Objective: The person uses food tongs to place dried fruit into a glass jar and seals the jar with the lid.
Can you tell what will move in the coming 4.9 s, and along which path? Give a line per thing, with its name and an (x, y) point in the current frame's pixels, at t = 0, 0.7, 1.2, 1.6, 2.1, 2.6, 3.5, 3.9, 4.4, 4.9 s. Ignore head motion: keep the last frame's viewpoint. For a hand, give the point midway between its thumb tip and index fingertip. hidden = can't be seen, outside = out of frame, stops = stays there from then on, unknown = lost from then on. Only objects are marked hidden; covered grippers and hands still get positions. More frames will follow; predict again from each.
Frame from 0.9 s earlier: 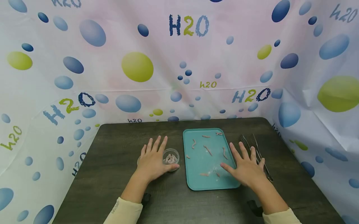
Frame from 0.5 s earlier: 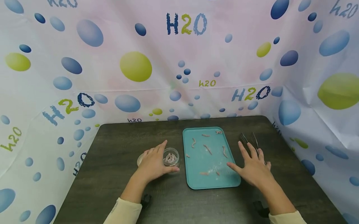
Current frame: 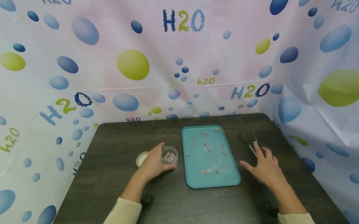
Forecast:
metal food tongs: (252, 146) (252, 146) (254, 147) (256, 145) (256, 143) (251, 140) (234, 133) (233, 131) (231, 131) (230, 132)
right hand: (248, 151) (263, 161) (264, 162) (267, 161) (268, 156) (262, 149) (247, 143) (245, 139) stops

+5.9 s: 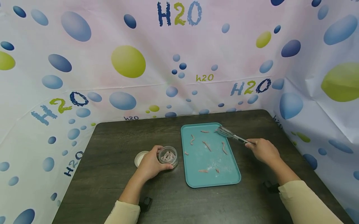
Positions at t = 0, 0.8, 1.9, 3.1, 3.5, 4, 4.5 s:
metal food tongs: (234, 136) (227, 135) (198, 146) (192, 151) (198, 146) (213, 136) (229, 137)
pink dried fruit strip: (216, 131) (206, 128) (177, 141) (171, 148) hidden hidden hidden
right hand: (247, 144) (239, 142) (213, 152) (204, 157) (209, 154) (221, 147) (236, 149)

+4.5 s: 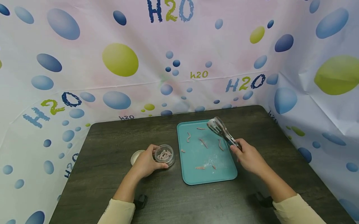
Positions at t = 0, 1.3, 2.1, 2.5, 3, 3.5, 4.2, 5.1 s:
metal food tongs: (225, 134) (232, 153) (234, 152) (233, 149) (227, 145) (217, 144) (194, 147) (179, 155)
pink dried fruit strip: (220, 144) (220, 144) (219, 143) (216, 140) (210, 138) (199, 136) (174, 139) (159, 151)
right hand: (231, 146) (243, 168) (245, 165) (244, 162) (237, 159) (228, 157) (206, 160) (193, 167)

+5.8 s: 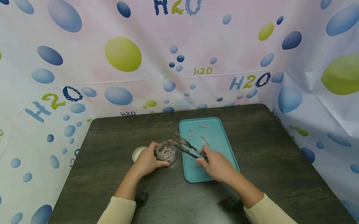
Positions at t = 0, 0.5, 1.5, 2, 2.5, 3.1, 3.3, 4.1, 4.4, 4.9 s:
metal food tongs: (188, 148) (199, 144) (219, 146) (229, 158) (231, 166) (233, 168) (234, 168) (234, 166) (234, 162) (232, 156)
short pink dried fruit piece: (216, 165) (216, 165) (216, 165) (216, 165) (216, 165) (216, 165) (217, 163) (217, 160) (217, 155) (216, 149)
right hand: (198, 160) (208, 156) (226, 155) (236, 165) (239, 173) (243, 178) (243, 178) (244, 175) (244, 172) (243, 166)

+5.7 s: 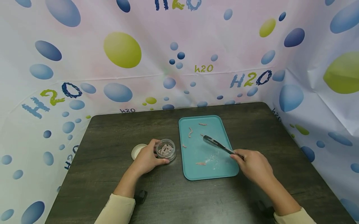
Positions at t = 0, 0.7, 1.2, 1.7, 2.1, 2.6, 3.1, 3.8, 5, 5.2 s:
metal food tongs: (222, 146) (202, 144) (188, 146) (183, 147) (183, 145) (187, 144) (191, 141) (199, 138) (213, 130) (215, 129)
short pink dried fruit piece: (205, 139) (185, 138) (172, 140) (166, 143) hidden hidden hidden hidden hidden hidden
right hand: (232, 155) (212, 152) (198, 154) (192, 155) (193, 152) (195, 151) (199, 149) (207, 145) (221, 136) (223, 136)

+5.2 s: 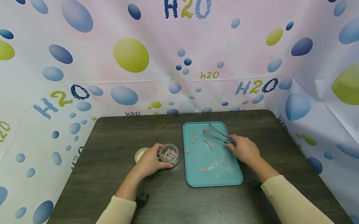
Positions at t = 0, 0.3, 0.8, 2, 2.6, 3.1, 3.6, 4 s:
metal food tongs: (219, 135) (220, 135) (220, 134) (224, 134) (225, 135) (223, 134) (216, 135) (210, 137)
pink dried fruit strip: (207, 130) (207, 130) (206, 129) (208, 128) (209, 129) (206, 128) (199, 128) (192, 130)
right hand: (227, 142) (228, 141) (228, 140) (232, 141) (233, 142) (231, 142) (225, 142) (219, 144)

